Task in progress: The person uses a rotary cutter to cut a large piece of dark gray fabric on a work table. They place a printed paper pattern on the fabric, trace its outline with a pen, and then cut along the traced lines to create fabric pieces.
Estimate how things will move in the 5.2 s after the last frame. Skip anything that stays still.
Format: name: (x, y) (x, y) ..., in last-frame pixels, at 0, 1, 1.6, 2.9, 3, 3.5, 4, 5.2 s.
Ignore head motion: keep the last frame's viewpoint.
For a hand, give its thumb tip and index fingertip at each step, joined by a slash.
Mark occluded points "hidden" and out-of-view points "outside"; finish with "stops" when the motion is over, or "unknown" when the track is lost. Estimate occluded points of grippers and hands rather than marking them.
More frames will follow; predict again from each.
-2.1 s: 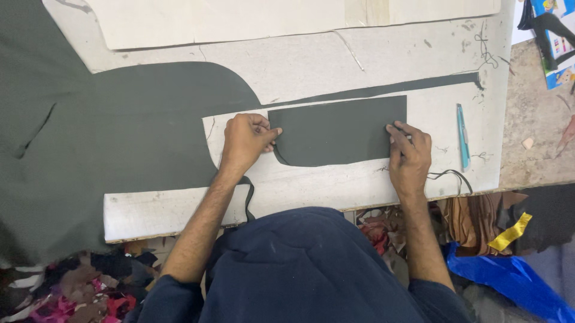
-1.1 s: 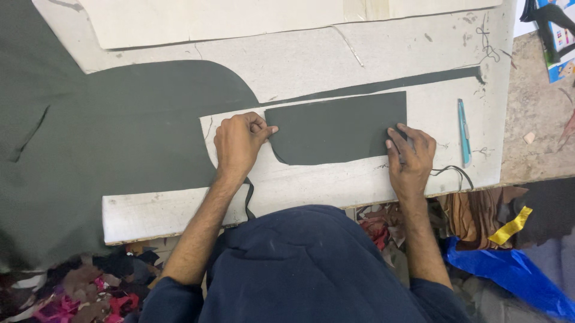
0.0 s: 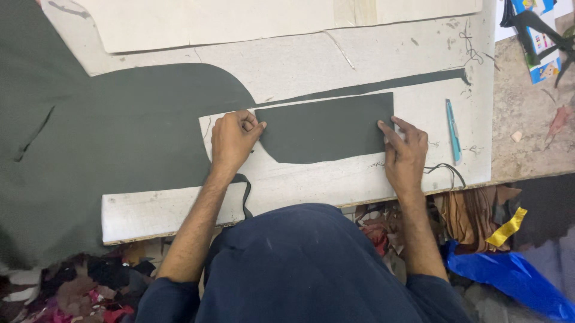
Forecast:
teal utility knife: (453, 131) (262, 144) (240, 135) (456, 119) stops
dark gray fabric piece with rounded corner: (326, 128) (314, 136) (312, 135) (331, 105) (329, 104) (431, 33) hidden hidden
large dark gray fabric sheet: (81, 144) (81, 144) (81, 144) (81, 144) (81, 144) (15, 163) outside outside
thin dark gray fabric scrap strip: (245, 196) (245, 196) (245, 196) (299, 169) (300, 167) (338, 165) (338, 165) (239, 164)
left hand: (262, 127)/(256, 131) (241, 130)/(257, 114) (247, 130)/(257, 125) (290, 175)/(293, 161) (294, 188)/(300, 164) (209, 158)/(165, 151) (212, 147)/(213, 106) (262, 91)/(234, 54)
right hand: (387, 141)/(382, 127) (265, 152)/(275, 154) (249, 145)/(258, 142) (387, 105)/(402, 103) (381, 103)/(392, 102) outside outside (229, 230)/(223, 228)

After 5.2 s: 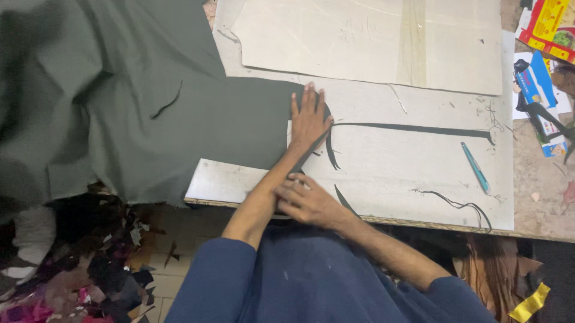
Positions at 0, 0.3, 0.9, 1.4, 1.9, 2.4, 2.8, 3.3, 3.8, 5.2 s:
teal utility knife: (474, 167) (474, 167) (480, 151) (288, 72) (285, 121) (281, 166) (240, 105) (246, 49) (219, 174) (433, 133)
large dark gray fabric sheet: (121, 103) (131, 105) (106, 62) stops
rectangular dark gray fabric piece: hidden hidden hidden hidden hidden hidden hidden hidden (262, 110) (362, 122)
thin dark gray fabric scrap strip: (310, 154) (321, 169) (320, 196) (326, 182) stops
left hand: (331, 116)/(319, 87) (279, 130)/(289, 106) (293, 196)/(309, 187) (280, 75)/(298, 69) (290, 83)/(303, 79) (288, 73)/(307, 62) (232, 31)/(251, 16) (247, 50)/(263, 48) (251, 61)/(265, 57) (340, 130)/(340, 124)
right hand: (288, 204)/(285, 201) (420, 185)/(407, 178) (475, 154)/(477, 156) (289, 83)/(296, 78) (295, 87)/(297, 84) (288, 189)/(292, 189) (247, 117)/(255, 131) (252, 63)/(256, 67) (222, 190)/(226, 190) (402, 123)/(406, 121)

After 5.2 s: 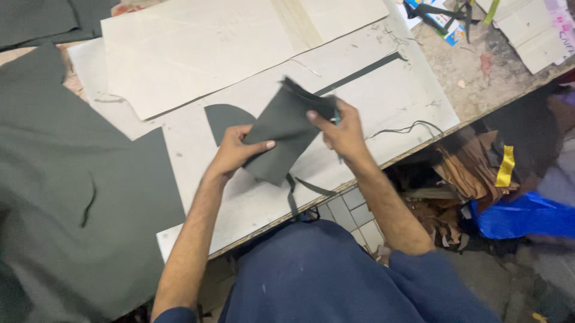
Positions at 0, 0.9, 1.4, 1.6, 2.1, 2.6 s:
teal utility knife: (336, 118) (378, 114) (393, 138) (367, 138) (299, 137) (304, 145)
rectangular dark gray fabric piece: (286, 131) (333, 137) (341, 140) (341, 139) (341, 134) (343, 134)
left hand: (272, 149)/(269, 143) (367, 130)/(373, 110) (377, 127)/(376, 110) (378, 128)/(377, 109) (274, 124)/(281, 109) (305, 122)/(302, 123)
right hand: (313, 118)/(315, 114) (380, 118)/(385, 120) (398, 146)/(401, 144) (411, 173)/(413, 172) (302, 143)/(309, 145) (313, 156)/(315, 156)

